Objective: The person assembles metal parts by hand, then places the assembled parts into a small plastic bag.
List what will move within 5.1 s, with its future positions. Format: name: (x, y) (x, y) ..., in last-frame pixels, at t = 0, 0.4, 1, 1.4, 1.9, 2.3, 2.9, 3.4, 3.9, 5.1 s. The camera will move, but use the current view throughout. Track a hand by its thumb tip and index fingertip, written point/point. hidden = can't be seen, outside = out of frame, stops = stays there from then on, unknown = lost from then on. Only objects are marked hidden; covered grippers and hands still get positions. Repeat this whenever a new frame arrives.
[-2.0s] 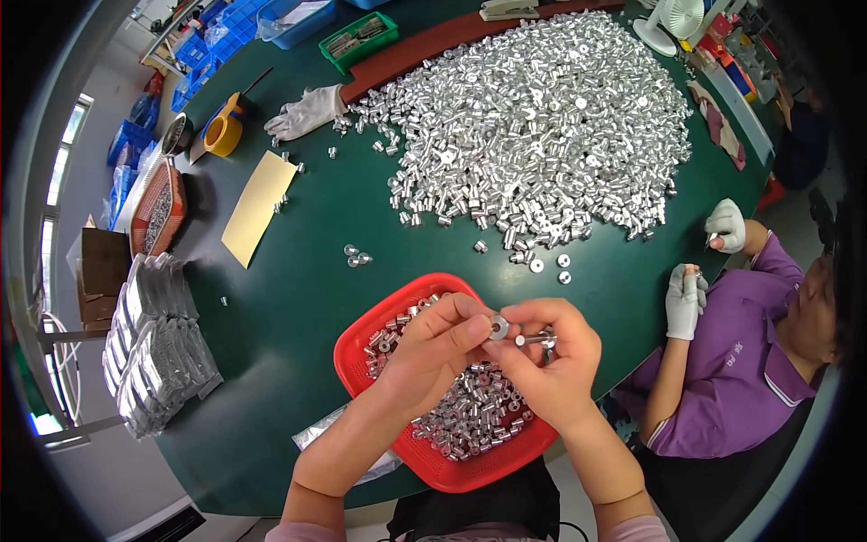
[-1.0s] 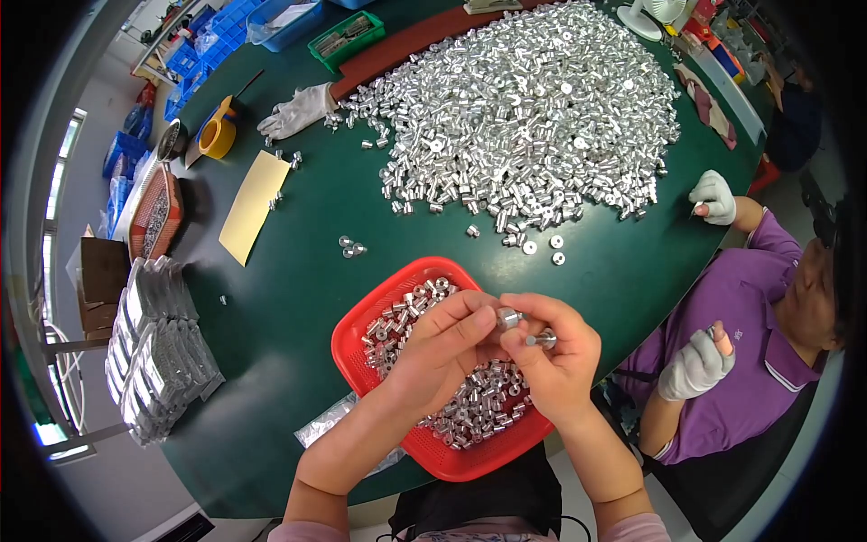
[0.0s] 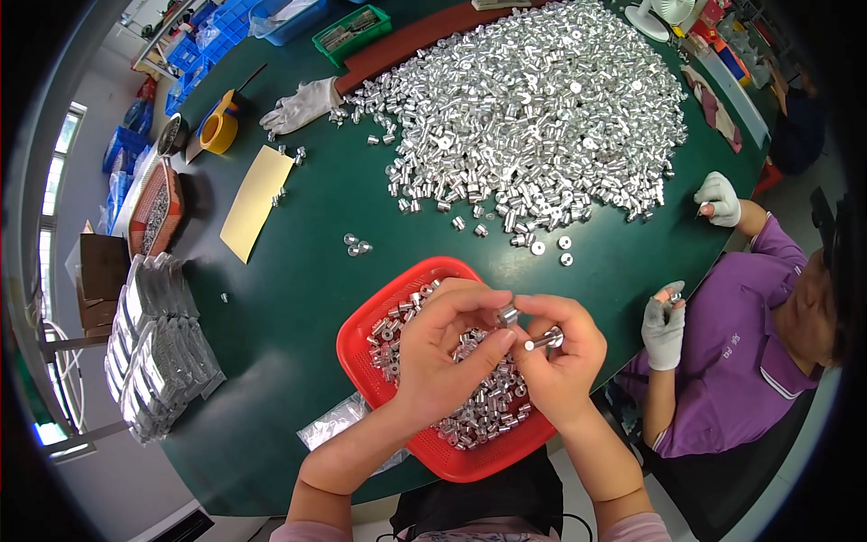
steel gauge pin: (543, 341) (534, 336) (544, 345) (538, 347) (539, 341) (542, 346) (540, 346) (634, 276) (590, 258) (515, 324)
aluminum bushing: (508, 314) (498, 313) (520, 331) (513, 331) (511, 331) (510, 328) (508, 327) (590, 297) (647, 272) (647, 272)
aluminum bushing: (458, 222) (458, 222) (458, 222) (458, 222) (458, 222) (458, 222) (458, 222) (458, 222) (458, 222) (467, 319)
left hand: (506, 338)/(505, 296) (490, 327)/(498, 297) (498, 326)/(507, 313) (496, 325)/(504, 314) (496, 342)/(502, 316) (496, 338)/(499, 312) (497, 337)/(498, 312) (432, 333)/(439, 319) (314, 311)/(309, 301) (475, 336)/(471, 303)
right hand: (513, 330)/(522, 305) (503, 327)/(511, 301) (512, 340)/(524, 318) (511, 341)/(517, 322) (513, 336)/(515, 319) (513, 343)/(513, 330) (511, 343)/(510, 329) (643, 281)/(647, 278) (582, 264)/(587, 254) (517, 326)/(517, 313)

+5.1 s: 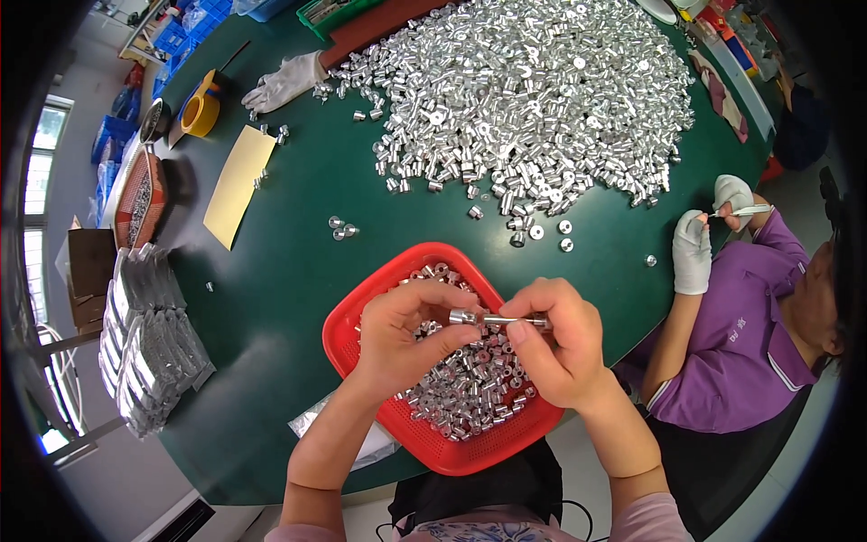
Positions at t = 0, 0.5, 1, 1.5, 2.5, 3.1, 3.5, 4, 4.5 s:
steel gauge pin: (515, 321) (518, 346) (510, 361) (515, 377) (447, 416) (409, 491) (446, 479) (511, 486) (408, 492)
aluminum bushing: (462, 317) (476, 345) (477, 356) (485, 380) hidden hidden hidden hidden hidden
aluminum bushing: (209, 286) (209, 286) (209, 286) (209, 286) (209, 286) (209, 286) (209, 286) (209, 286) (234, 275)
left hand: (471, 332)/(466, 297) (486, 358)/(480, 328) (480, 365)/(480, 336) (499, 399)/(504, 367) (406, 432)/(401, 418) (381, 501)/(383, 496) (255, 415)/(268, 414) (221, 298)/(227, 300) (240, 276)/(240, 279)
right hand: (517, 323)/(517, 309) (519, 348)/(521, 336) (522, 363)/(532, 359) (532, 379)/(536, 368) (432, 435)/(455, 426) (399, 502)/(422, 490) (447, 493)/(455, 484) (509, 499)/(518, 496) (404, 495)/(417, 495)

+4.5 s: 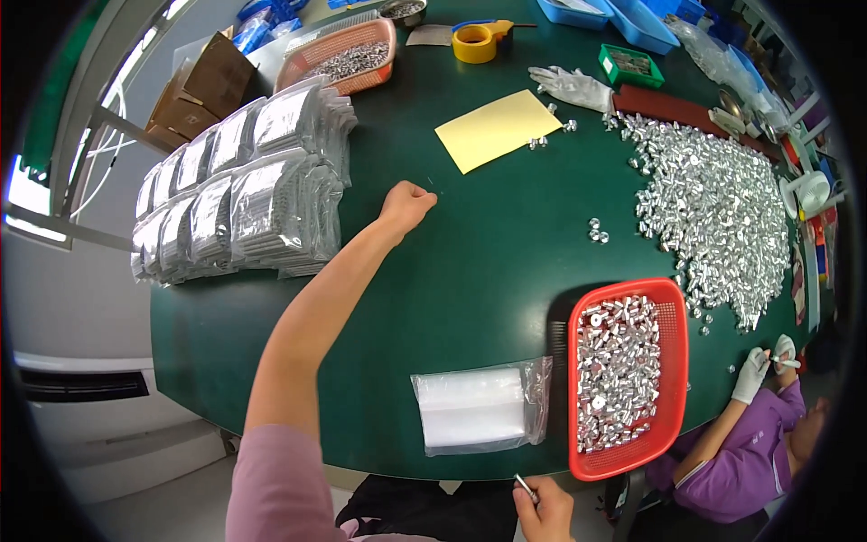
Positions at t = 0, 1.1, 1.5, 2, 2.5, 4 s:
steel gauge pin: (526, 488) (526, 418) (531, 420) (554, 458) (563, 464) (564, 460)
aluminum bushing: hidden (467, 398) (474, 404) (532, 254) (560, 235) (560, 235)
aluminum bushing: (433, 195) (500, 407) (512, 412) (542, 444) (569, 450) (573, 453)
left hand: (429, 201)/(424, 204) (490, 414)/(499, 403) (493, 414)/(502, 400) (541, 264)/(540, 262) (552, 241)/(546, 208) (546, 462)/(565, 442)
right hand: (528, 489)/(528, 494) (515, 427)/(527, 417) (531, 421)/(538, 418) (555, 455)/(552, 458) (559, 460)/(558, 465) (563, 465)/(568, 463)

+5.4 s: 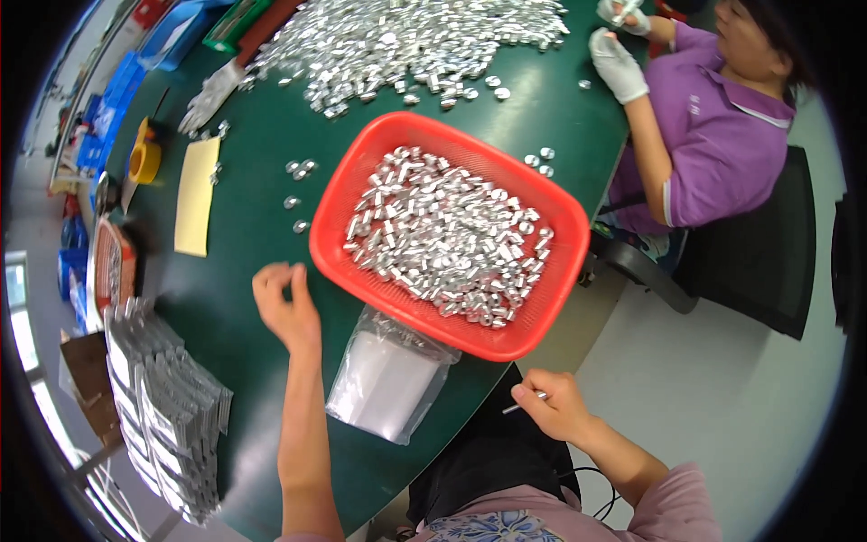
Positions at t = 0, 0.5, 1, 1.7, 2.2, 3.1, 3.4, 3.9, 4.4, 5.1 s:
steel gauge pin: (524, 404) (608, 268) (559, 156) (584, 232) (593, 290) (591, 303) (587, 306) (602, 337) (632, 385) (633, 433)
aluminum bushing: (545, 171) (545, 171) (545, 171) (584, 271) (547, 313) (568, 325) (564, 326) (577, 355) (613, 412) hidden
left hand: (299, 272)/(296, 277) (383, 325)/(359, 311) (384, 341)/(325, 331) (582, 316)/(576, 292) (556, 326)/(536, 302) (577, 335)/(557, 315) (574, 337)/(550, 320) (582, 371)/(572, 338) (622, 429)/(613, 399) (652, 516)/(638, 496)
right hand: (516, 395)/(528, 401) (595, 266)/(594, 262) (553, 182)/(556, 164) (587, 280)/(591, 260) (593, 297)/(602, 276) (605, 302)/(585, 295) (616, 281)/(597, 305) (620, 345)/(622, 328) (643, 389)/(645, 378) (668, 484)/(673, 457)

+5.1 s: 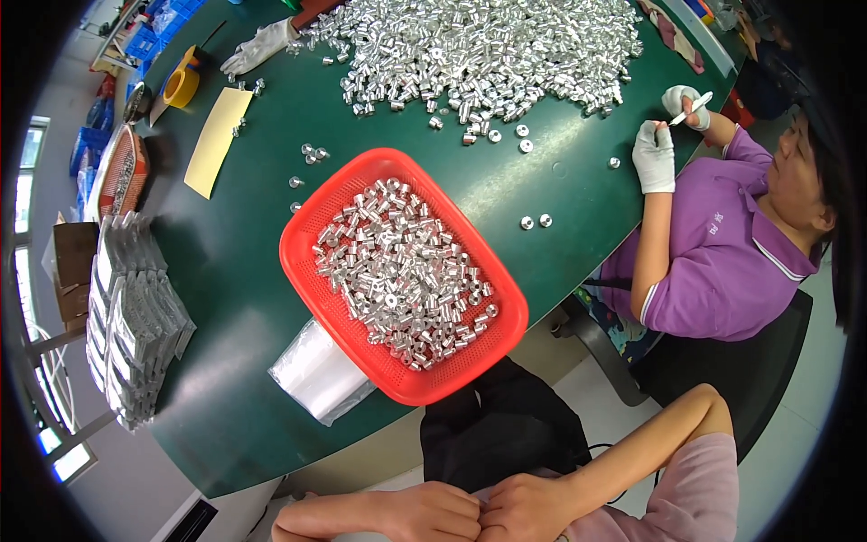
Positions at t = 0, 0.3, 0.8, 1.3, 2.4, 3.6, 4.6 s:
steel gauge pin: (484, 507) hidden hidden hidden (500, 437) (529, 265) (521, 259)
left hand: outside outside outside outside (422, 454)/(437, 461) (426, 402)/(433, 425) (258, 341)/(264, 349)
right hand: outside outside outside/(512, 539) outside (503, 445)/(501, 435) (522, 273)/(529, 268) (515, 256)/(527, 262)

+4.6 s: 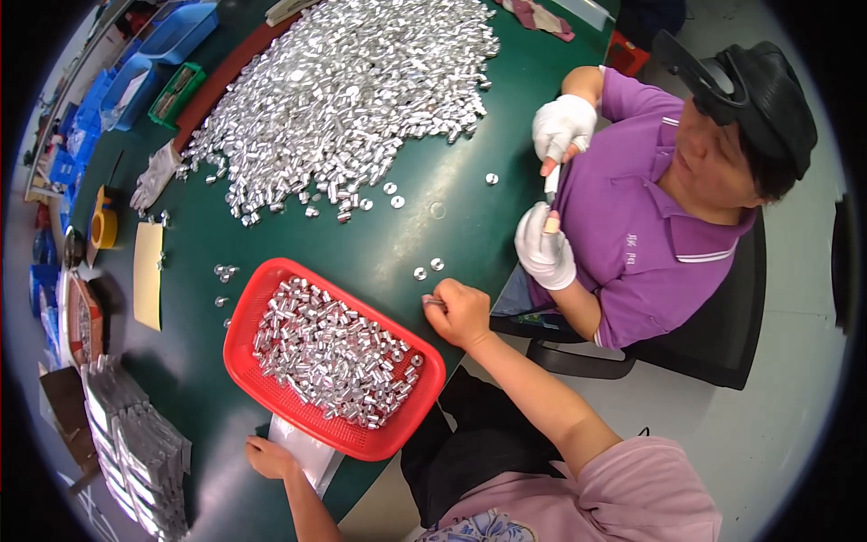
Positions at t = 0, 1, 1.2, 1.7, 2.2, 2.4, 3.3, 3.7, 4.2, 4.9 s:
steel gauge pin: (433, 301) (394, 389) (394, 395) (399, 406) (401, 412) (400, 414) (400, 426) (403, 434) (408, 444) (437, 520)
aluminum bushing: (420, 272) (397, 380) (395, 388) (384, 392) (388, 396) (389, 398) (397, 407) (400, 421) (398, 440) (427, 520)
left hand: (247, 440)/(255, 444) (352, 407)/(355, 385) (357, 414)/(362, 390) (355, 424)/(351, 397) (363, 426)/(356, 401) (365, 428)/(356, 402) (378, 434)/(363, 414) (383, 442)/(370, 422) (396, 455)/(387, 435) (431, 524)/(428, 512)
right hand: (427, 300)/(440, 301) (375, 411)/(360, 389) (377, 418)/(363, 395) (394, 412)/(393, 402) (396, 416)/(393, 407) (396, 420)/(393, 411) (398, 433)/(399, 423) (399, 437)/(408, 429) (408, 450)/(406, 438) (456, 519)/(442, 520)

